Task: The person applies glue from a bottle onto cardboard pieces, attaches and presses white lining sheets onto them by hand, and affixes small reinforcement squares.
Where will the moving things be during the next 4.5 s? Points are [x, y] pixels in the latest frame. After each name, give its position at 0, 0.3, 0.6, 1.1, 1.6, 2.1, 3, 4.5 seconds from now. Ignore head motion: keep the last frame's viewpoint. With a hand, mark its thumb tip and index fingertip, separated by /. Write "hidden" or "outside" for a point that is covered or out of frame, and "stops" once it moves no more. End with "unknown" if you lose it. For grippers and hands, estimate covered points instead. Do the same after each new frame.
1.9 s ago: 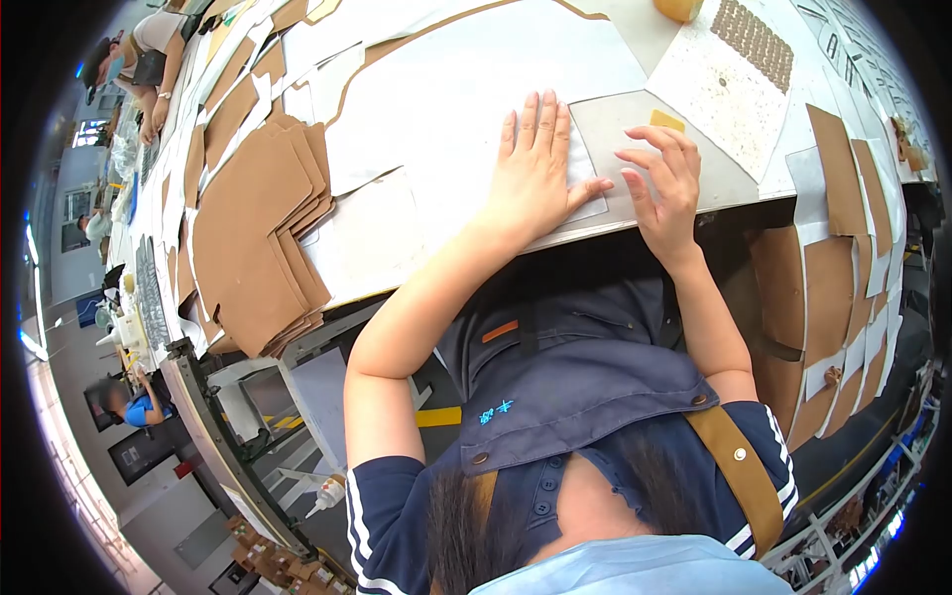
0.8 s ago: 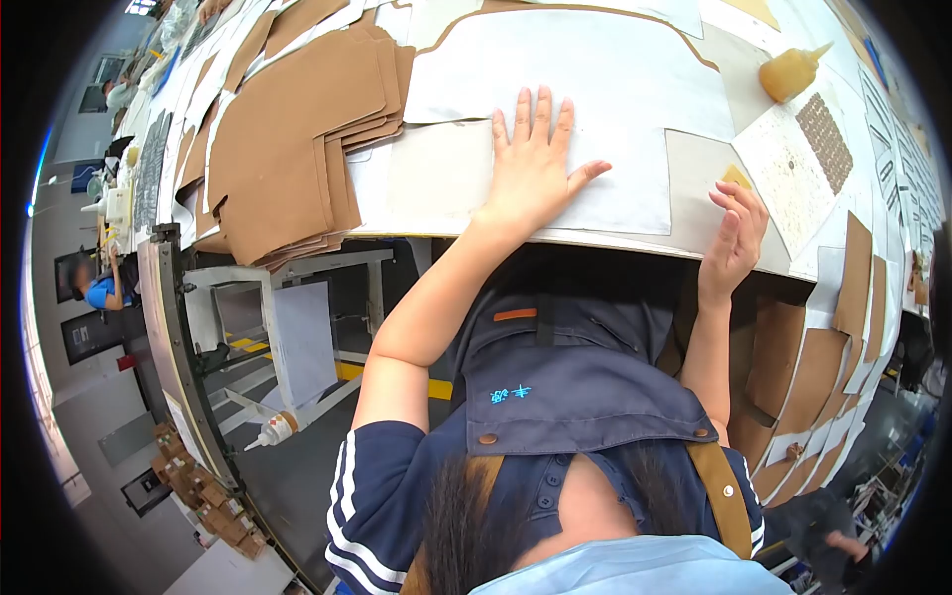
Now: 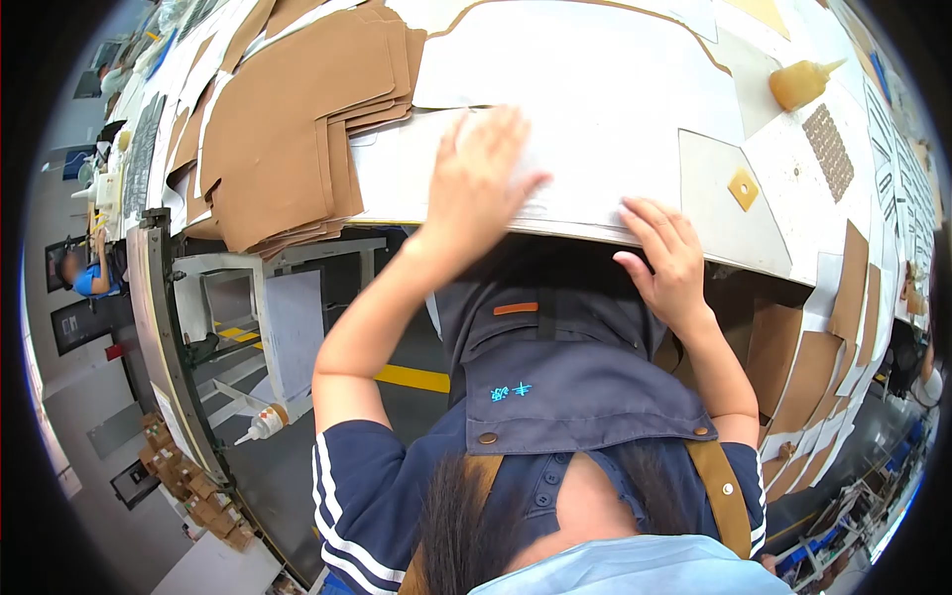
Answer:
brown T-shaped panel with white lining: [583, 101] [583, 101] [583, 101] [583, 101] [583, 101] [594, 94] [660, 77] [580, 123]
left hand: [547, 186]/[522, 119] [491, 151]/[464, 90] [499, 142]/[460, 82] [510, 144]/[464, 79] [620, 193]/[611, 116] [625, 199]/[606, 119] [592, 222]/[625, 139] [556, 180]/[581, 153]
right hand: [612, 257]/[627, 212] [614, 237]/[628, 193] [609, 237]/[626, 193] [610, 235]/[629, 197] [667, 201]/[682, 171] [662, 169]/[685, 121] [794, 96]/[779, 80] [610, 181]/[594, 160]

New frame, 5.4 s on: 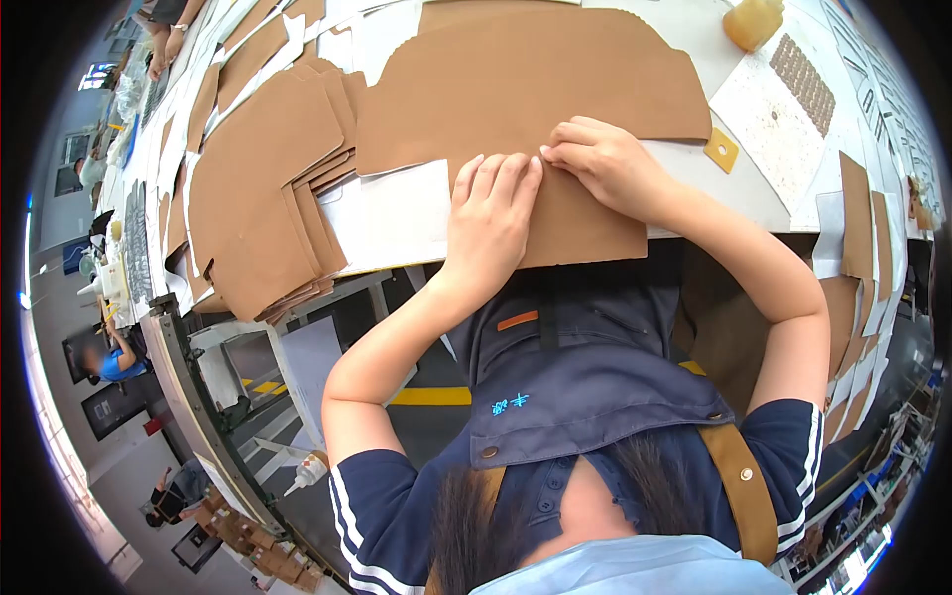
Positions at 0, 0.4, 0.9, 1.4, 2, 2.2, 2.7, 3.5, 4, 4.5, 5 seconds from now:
left hand: [522, 202]/[533, 164] [508, 187]/[533, 159] [509, 180]/[538, 156] [505, 195]/[533, 158] [515, 205]/[532, 167] [515, 194]/[535, 161] [517, 177]/[542, 154] [521, 197]/[525, 158] [530, 196]/[530, 162] [530, 187]/[537, 156] [535, 194]/[530, 161]
right hand: [562, 164]/[553, 156] [574, 171]/[560, 159] [569, 186]/[553, 164] [570, 181]/[559, 164] [571, 177]/[551, 160] [576, 172]/[553, 162] [573, 169]/[560, 155] [572, 180]/[558, 162] [566, 166]/[554, 158] [563, 155]/[561, 151] [565, 184]/[550, 168]

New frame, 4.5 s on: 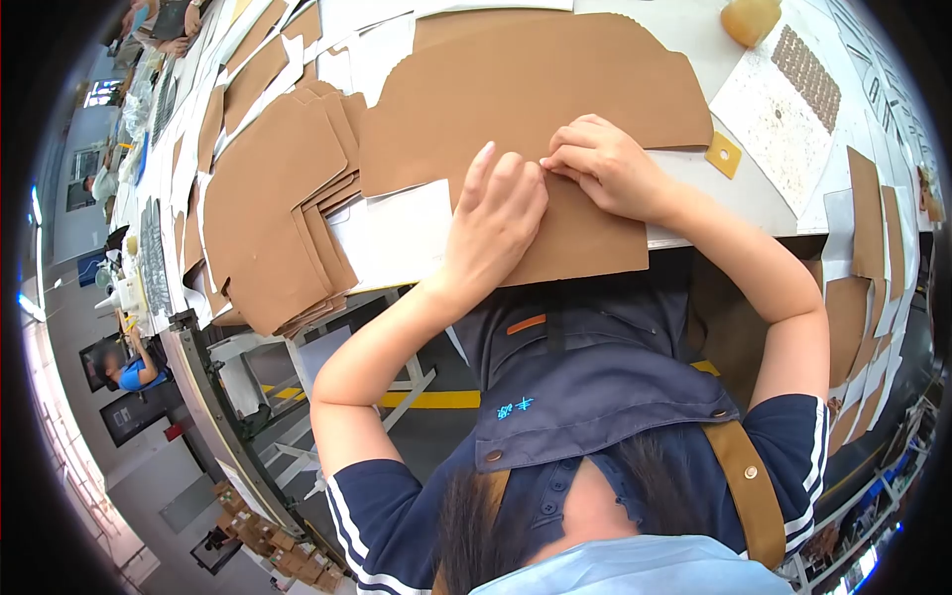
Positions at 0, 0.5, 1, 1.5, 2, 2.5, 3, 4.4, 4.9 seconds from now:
brown T-shaped panel with white lining: [540, 128] [538, 129] [538, 127] [530, 128] [369, 111] [277, 191] stops
brown T-shaped panel with white lining: [494, 4] [494, 4] [494, 4] [494, 4] [494, 4] [494, 4] [494, 4] [543, 27] [550, 95]
left hand: [529, 204]/[535, 173] [535, 210]/[528, 178] [416, 231]/[402, 192] [429, 153]/[435, 164] [225, 155]/[228, 155] [194, 269]/[192, 281] [323, 100]/[343, 98] [536, 108]/[549, 101] [518, 89]/[501, 80]
right hand: [561, 170]/[558, 166] [563, 199]/[548, 184] [559, 157]/[552, 159] [553, 185]/[548, 177] [590, 119]/[576, 92] [566, 146]/[551, 130] [566, 142]/[553, 132] [654, 82]/[646, 68] [597, 146]/[585, 132]

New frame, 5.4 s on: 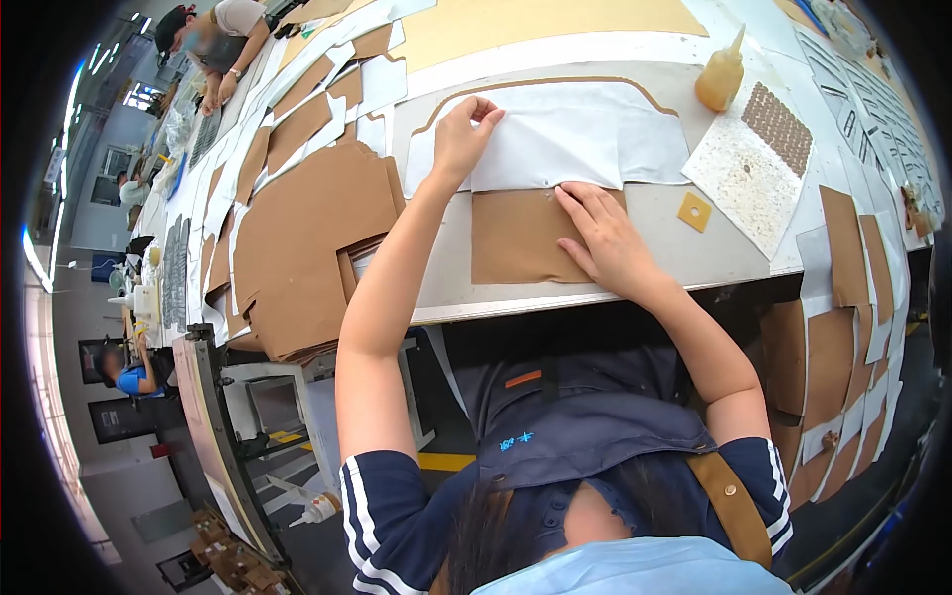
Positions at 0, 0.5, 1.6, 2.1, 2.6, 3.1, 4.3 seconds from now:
brown T-shaped panel with white lining: [547, 167] [548, 165] [557, 186] stops
small yellow square template with a hole: [695, 211] [695, 211] [577, 223] [559, 218] stops
left hand: [499, 112]/[492, 114] [488, 109]/[488, 101] [543, 252]/[547, 222] [536, 250]/[547, 219] [535, 246]/[549, 219] [536, 251]/[559, 229] [545, 251]/[556, 230]
right hand: [564, 240]/[562, 195] [562, 237]/[556, 191] [591, 237]/[586, 183] [574, 232]/[568, 198] [574, 230]/[575, 221] [586, 234]/[582, 224] [748, 170]/[752, 171]

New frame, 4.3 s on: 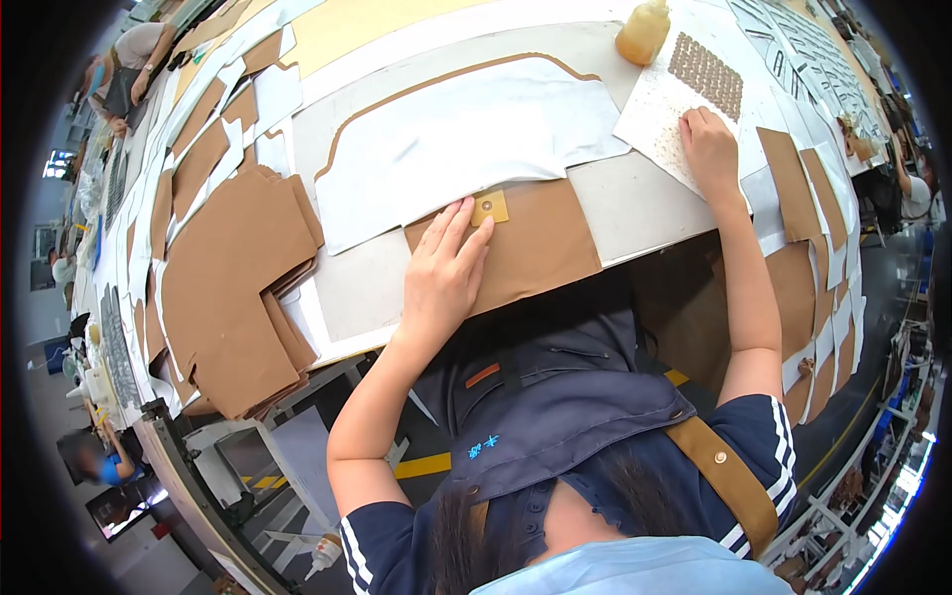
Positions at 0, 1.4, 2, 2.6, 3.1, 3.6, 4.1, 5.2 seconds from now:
small yellow square template with a hole: [488, 207] [486, 207] [485, 208] [485, 209] [483, 209] [485, 208] [562, 151] [634, 173]
amber squeeze bottle of glue: [643, 33] [643, 33] [643, 33] [643, 33] [643, 33] [643, 33] [643, 33] [629, 17]
right hand: [682, 122]/[687, 123] [514, 201]/[517, 195] [489, 196]/[492, 189] [489, 189]/[488, 183] [508, 214]/[488, 202] [502, 221]/[491, 203] [580, 133]/[566, 143] [647, 16]/[614, 14]

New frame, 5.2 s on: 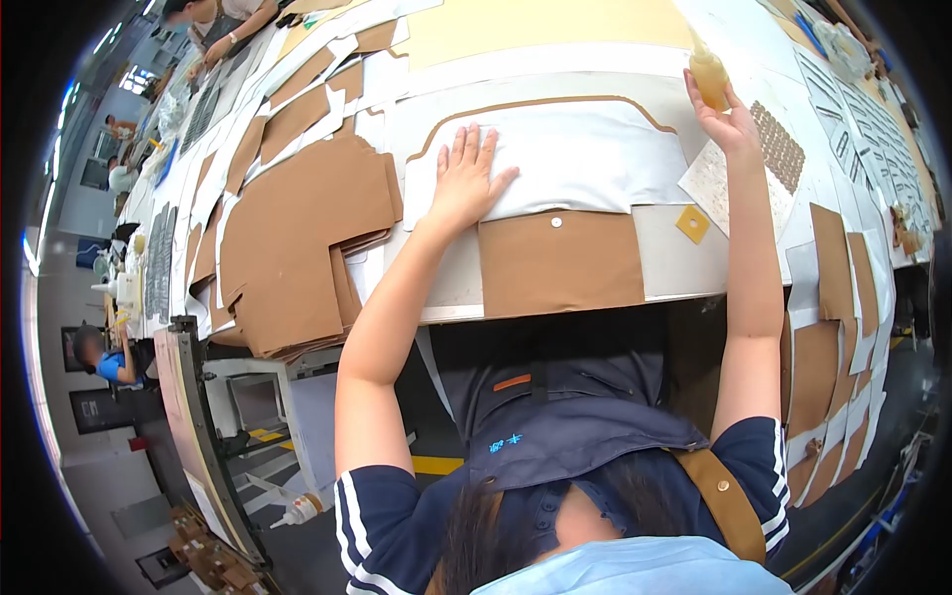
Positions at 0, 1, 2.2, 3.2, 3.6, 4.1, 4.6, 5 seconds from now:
amber squeeze bottle of glue: [710, 79] [551, 170] [534, 184] [531, 188] [534, 209] [522, 273] [716, 175] [709, 179]
left hand: [514, 173]/[490, 133] [492, 183]/[477, 160] unknown
right hand: [726, 80]/[697, 74] [553, 178]/[574, 121] [544, 164]/[555, 138] [544, 180]/[554, 139] [550, 202]/[554, 157] [552, 275]/[549, 215] [759, 165]/[737, 145] [738, 177]/[736, 139]

